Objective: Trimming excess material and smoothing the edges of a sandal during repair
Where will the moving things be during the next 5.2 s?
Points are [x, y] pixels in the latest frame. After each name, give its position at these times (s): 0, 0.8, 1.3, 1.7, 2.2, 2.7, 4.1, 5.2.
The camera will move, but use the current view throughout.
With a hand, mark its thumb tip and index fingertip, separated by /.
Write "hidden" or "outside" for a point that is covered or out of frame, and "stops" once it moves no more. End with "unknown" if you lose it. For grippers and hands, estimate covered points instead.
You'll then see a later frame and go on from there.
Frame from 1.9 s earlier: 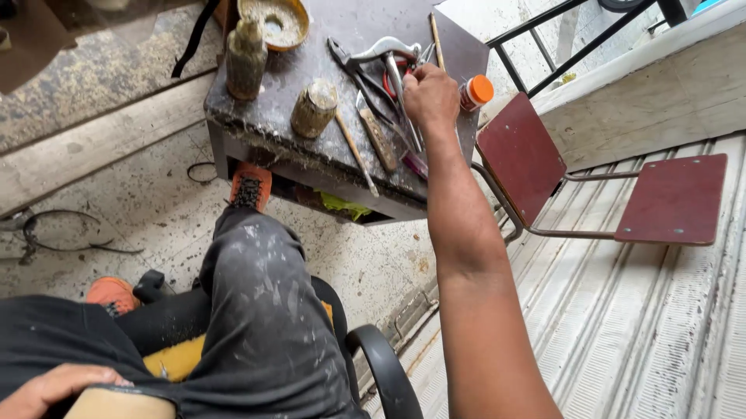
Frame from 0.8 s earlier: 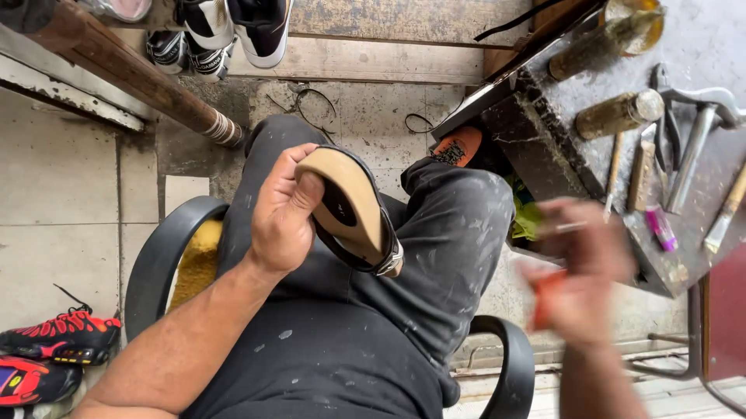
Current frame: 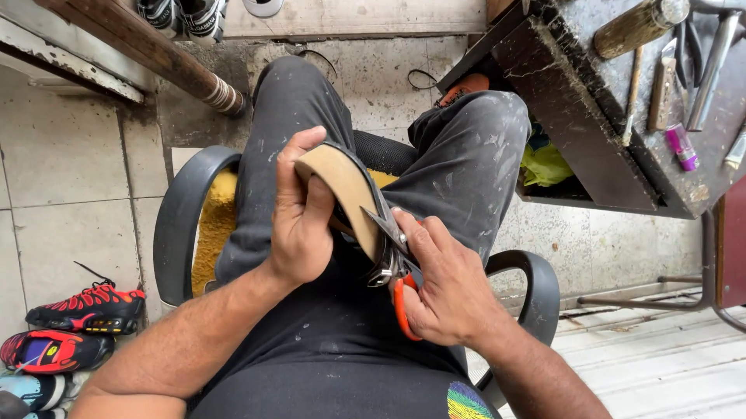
tan wedge sandal with black sole: [347, 207] [345, 204] [339, 207] [342, 208] [345, 212] [351, 216] [375, 232] [396, 252]
orange-handled scissors: [402, 258] [403, 254] [399, 251] [404, 248] [405, 247] [409, 248] [441, 250] [476, 265]
left hand: [326, 184]/[319, 130] [368, 244]/[323, 151] [367, 239]/[315, 156] [371, 243]/[319, 160] [374, 250]/[323, 168] [380, 256]/[326, 169] [403, 279]/[352, 190] [418, 280]/[388, 212]
right hand: [400, 281]/[393, 211] [381, 291]/[397, 214] [379, 284]/[398, 219] [379, 283]/[396, 215] [378, 282]/[396, 212] [383, 279]/[400, 213] [418, 294]/[427, 223] [450, 314]/[464, 246]

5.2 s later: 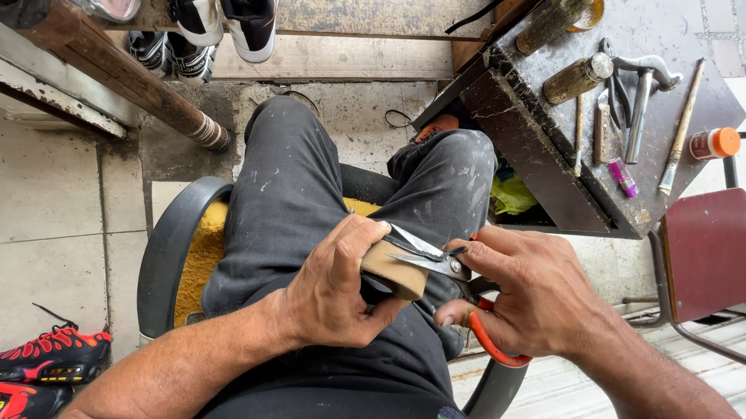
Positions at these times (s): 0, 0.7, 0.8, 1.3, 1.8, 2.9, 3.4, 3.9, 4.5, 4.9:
tan wedge sandal with black sole: [390, 265] [377, 270] [377, 273] [372, 275] [370, 274] [377, 233] [352, 208] [343, 198] [310, 206] [297, 215]
orange-handled scissors: [460, 276] [462, 281] [457, 282] [460, 290] [478, 305] [530, 245] [409, 269] [373, 280] [409, 294] [392, 295]
left hand: [410, 292]/[383, 229] [393, 288]/[382, 227] [397, 290]/[385, 228] [379, 289]/[402, 237] [393, 305]/[380, 207] [382, 242]/[353, 159] [319, 152]/[311, 150] [353, 227]/[323, 147] [330, 208]/[287, 181] [313, 213]/[265, 203]
right hand: [441, 320]/[449, 260] [443, 313]/[451, 269] [438, 318]/[452, 273] [444, 322]/[453, 275] [462, 327]/[468, 292] [487, 262]/[496, 231] [373, 282]/[373, 237] [342, 295]/[359, 245] [388, 311]/[399, 272] [371, 320]/[384, 280]

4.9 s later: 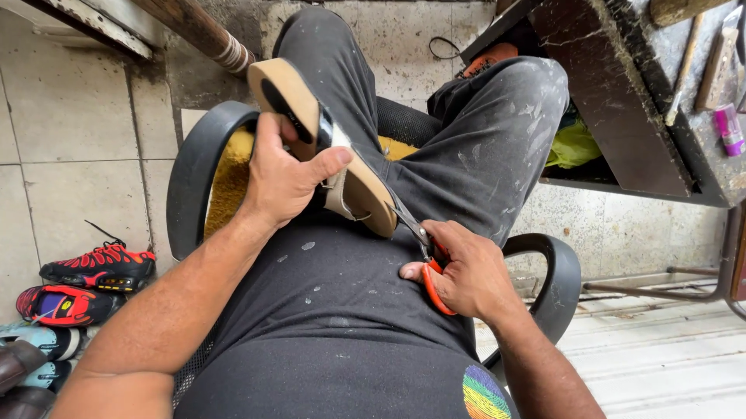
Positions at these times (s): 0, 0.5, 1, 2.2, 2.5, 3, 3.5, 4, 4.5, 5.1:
tan wedge sandal with black sole: [326, 151] [324, 168] [338, 172] [340, 179] [340, 177] [336, 177] [334, 176] [330, 175] [328, 169] [323, 164]
orange-handled scissors: [425, 247] [423, 240] [437, 250] [439, 256] [440, 253] [440, 248] [438, 243] [436, 240] stops
left hand: [345, 150]/[292, 135] [314, 145]/[283, 154] [301, 124]/[298, 143] [320, 151]/[301, 153] [321, 155]/[297, 158] [320, 162]/[292, 160] [323, 163]/[290, 159] [325, 170]/[291, 159] [340, 175]/[296, 154] [350, 181]/[299, 157]
right hand: [400, 270]/[417, 230] [397, 265]/[415, 224] [404, 280]/[426, 230] [409, 269]/[432, 245] [411, 264]/[433, 244] [410, 261]/[432, 237] [407, 260]/[430, 231] [403, 264]/[429, 229] [398, 266]/[426, 221] [406, 255]/[426, 226]

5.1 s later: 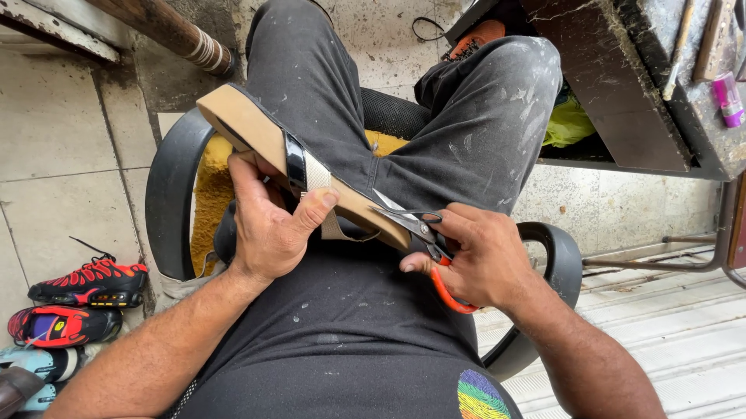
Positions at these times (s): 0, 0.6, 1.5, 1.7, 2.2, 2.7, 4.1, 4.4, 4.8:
tan wedge sandal with black sole: [305, 171] [309, 175] [314, 177] [316, 176] [317, 183] [321, 187] [323, 187] [321, 190] [324, 184]
orange-handled scissors: [431, 237] [433, 245] [430, 247] [433, 248] [428, 249] [424, 254] [417, 258] [414, 255] [430, 265]
left hand: [336, 188]/[278, 165] [342, 199]/[281, 171] [356, 214]/[291, 178] [353, 218]/[288, 182] [350, 217]/[290, 187] [355, 226]/[296, 193] [353, 238]/[303, 192] [353, 236]/[303, 182] [362, 229]/[306, 187]
right hand: [401, 260]/[420, 227] [408, 263]/[423, 237] [404, 270]/[422, 236] [408, 269]/[423, 240] [402, 266]/[418, 240] [397, 271]/[414, 244] [387, 275]/[401, 248] [379, 282]/[403, 241] [394, 268]/[426, 251]

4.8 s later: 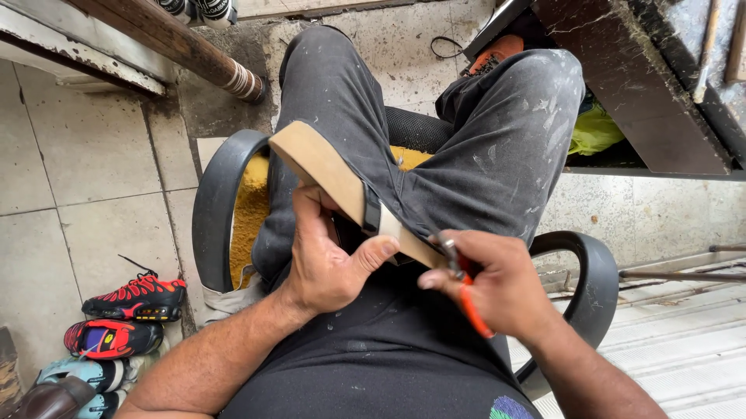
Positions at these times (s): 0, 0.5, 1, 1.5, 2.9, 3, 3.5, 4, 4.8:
tan wedge sandal with black sole: [354, 198] [356, 174] [368, 166] [369, 210] [393, 235] [392, 235] [396, 231] [389, 215] [401, 180]
orange-handled scissors: [457, 274] [475, 252] [477, 194] [480, 229] [488, 261] [489, 261] [489, 253] [540, 198] [449, 211]
left hand: [391, 239]/[338, 201] [347, 159]/[314, 162] [374, 205]/[315, 162] [398, 219]/[390, 195] [429, 248]/[419, 227] [429, 248]/[419, 227] [428, 244]/[415, 222] [412, 220]/[404, 207] [420, 183]/[395, 109]
right hand: [422, 277]/[453, 260] [432, 261]/[455, 222] [430, 184]/[445, 163] [446, 274]/[466, 204] [461, 276]/[485, 248] [466, 268]/[487, 247] [460, 280]/[497, 243] [496, 244]/[515, 181] [412, 226]/[433, 180]

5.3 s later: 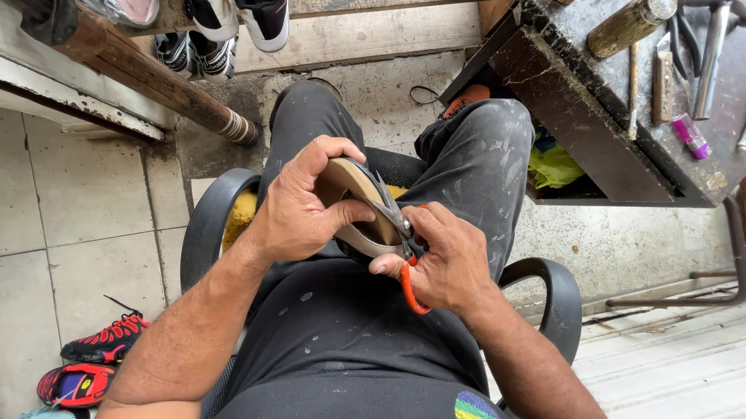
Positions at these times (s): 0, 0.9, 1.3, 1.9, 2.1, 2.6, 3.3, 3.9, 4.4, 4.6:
tan wedge sandal with black sole: [361, 207] [373, 216] [378, 222] [382, 230] [384, 229] [391, 231] [398, 236] [379, 214] [375, 209] [380, 216]
orange-handled scissors: [407, 236] [421, 239] [429, 234] [433, 250] [435, 249] [440, 244] [456, 242] [475, 238] [434, 264] [437, 262]
left hand: [380, 214]/[362, 160] [395, 227]/[380, 179] [413, 241]/[403, 197] [408, 243]/[395, 197] [409, 240]/[395, 195] [414, 241]/[400, 196] [419, 248]/[407, 194] [392, 207]/[372, 157] [380, 179]/[343, 148] [392, 195]/[350, 151]
right hand: [367, 265]/[398, 223] [386, 257]/[414, 229] [389, 267]/[425, 215] [398, 265]/[427, 235] [403, 261]/[431, 239] [409, 260]/[436, 235] [428, 266]/[456, 234] [448, 272]/[449, 225] [397, 277]/[411, 249] [403, 281]/[420, 244]

